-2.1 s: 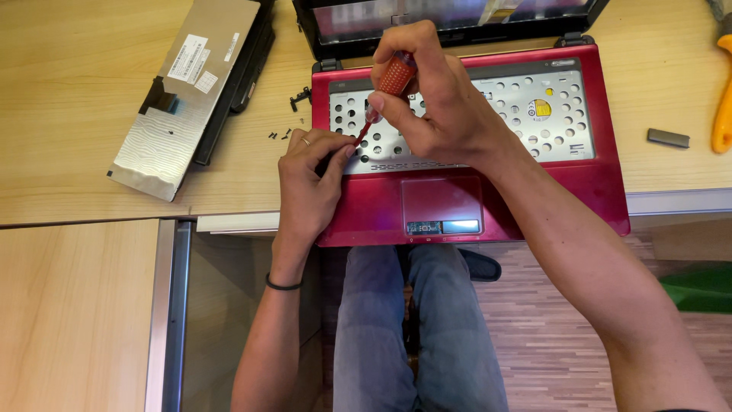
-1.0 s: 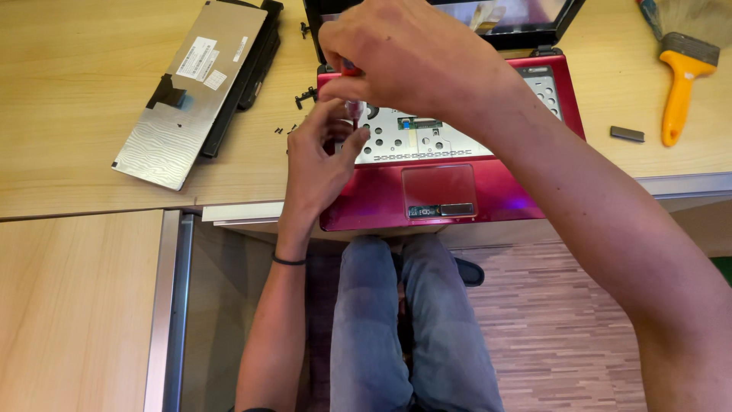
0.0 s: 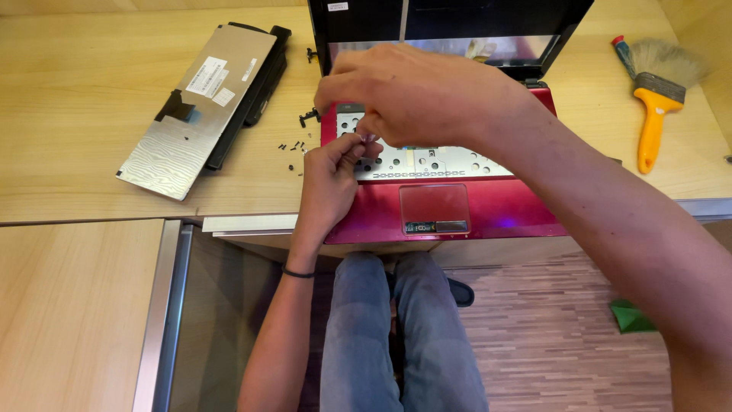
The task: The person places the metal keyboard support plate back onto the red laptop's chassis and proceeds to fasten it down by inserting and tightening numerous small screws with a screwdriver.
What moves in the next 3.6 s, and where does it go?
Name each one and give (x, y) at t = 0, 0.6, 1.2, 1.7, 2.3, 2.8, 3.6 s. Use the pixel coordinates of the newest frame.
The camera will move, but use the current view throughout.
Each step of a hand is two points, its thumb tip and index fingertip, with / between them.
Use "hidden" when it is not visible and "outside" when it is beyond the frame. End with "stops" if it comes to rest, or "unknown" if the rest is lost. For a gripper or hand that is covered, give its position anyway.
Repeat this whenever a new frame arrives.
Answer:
red-handled screwdriver: (368, 134) (360, 127) (350, 124) (343, 132) (358, 124) (358, 126) (362, 119)
left hand: (358, 146)/(376, 148) (370, 142)/(359, 146) (359, 138)/(365, 148) (356, 149)/(368, 153) (352, 153)/(374, 137) (363, 149)/(371, 144) (283, 149)/(288, 147)
right hand: (374, 108)/(326, 114) (335, 109)/(381, 103) (362, 122)/(338, 118) (352, 129)/(342, 133) (353, 112)/(373, 113) (352, 109)/(371, 108) (373, 108)/(371, 125)

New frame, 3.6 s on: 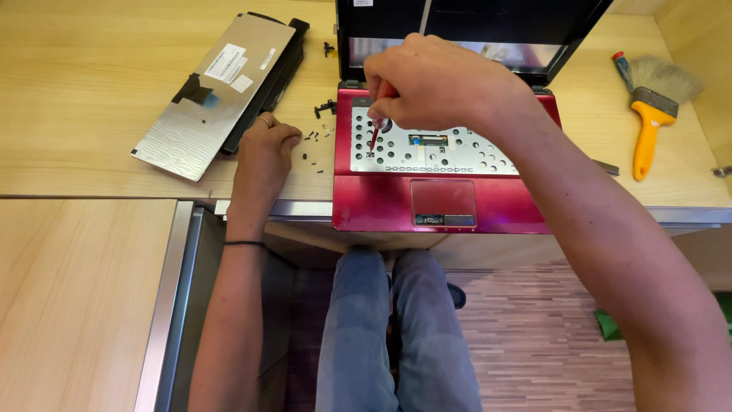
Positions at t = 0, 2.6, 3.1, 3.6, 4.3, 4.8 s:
red-handled screwdriver: (382, 108) hidden hidden (502, 116) (484, 66) (483, 64)
small black screw: hidden hidden (418, 92) (415, 114) (417, 107) (418, 107)
left hand: (294, 138)/(299, 136) (347, 121)/(331, 128) (415, 93)/(422, 85) (409, 117)/(429, 104) (419, 118)/(420, 97) (416, 117)/(418, 89)

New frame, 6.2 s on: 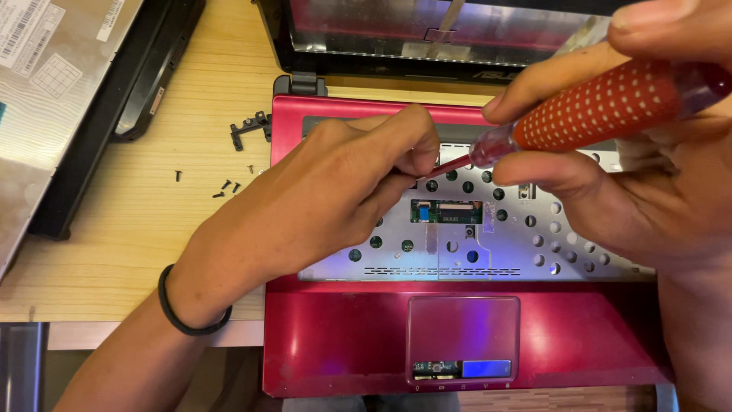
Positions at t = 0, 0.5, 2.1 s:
red-handled screwdriver: (555, 124) (533, 150) (494, 145)
left hand: (402, 174)/(410, 171) (368, 190)/(382, 192) (430, 192)/(431, 184)
right hand: (505, 170)/(556, 66) (484, 199)/(592, 80) (455, 155)/(503, 90)

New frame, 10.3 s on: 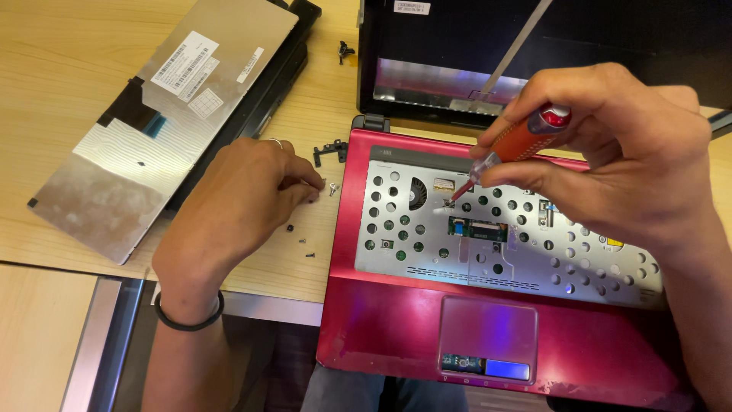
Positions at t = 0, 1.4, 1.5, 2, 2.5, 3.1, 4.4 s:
red-handled screwdriver: (510, 145) (590, 51) (610, 52) (610, 47) (607, 48) (600, 50) (545, 118)
small black screw: (319, 192) (468, 92) (472, 102) (461, 85) (460, 91) (462, 98) (482, 188)
left hand: (299, 190)/(317, 196) (464, 95)/(457, 87) (456, 93)/(463, 79) (452, 89)/(455, 65) (452, 90)/(460, 71) (456, 91)/(461, 76) (469, 185)/(481, 178)
right hand: (478, 185)/(515, 113) outside/(656, 45) outside/(642, 40) outside/(670, 22) outside/(659, 25) (713, 27)/(645, 28) (504, 163)/(536, 75)

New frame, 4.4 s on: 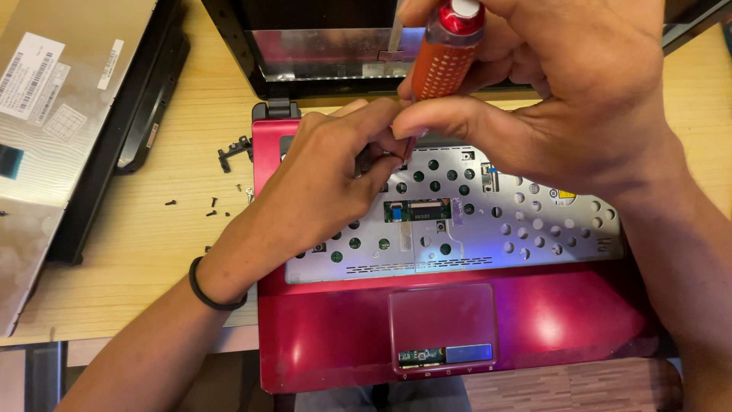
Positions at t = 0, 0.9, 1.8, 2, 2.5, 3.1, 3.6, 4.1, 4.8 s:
red-handled screwdriver: (437, 74) (440, 72) (462, 71) (431, 81) (467, 84) (465, 103) (466, 98) (461, 75) (459, 85)
left hand: (392, 162)/(399, 154) (385, 161)/(395, 149) (432, 152)/(405, 148) (376, 143)/(381, 161) (406, 140)/(429, 143) (421, 147)/(432, 153) (421, 149)/(447, 146) (416, 162)/(434, 162) (428, 145)/(414, 160)
right hand: (402, 139)/(417, 19) (410, 138)/(435, 37) (407, 145)/(452, 49) (389, 141)/(399, 26) (421, 177)/(422, 17) (427, 125)/(427, 26) (438, 135)/(422, 28) (436, 120)/(430, 42) (410, 158)/(412, 10)

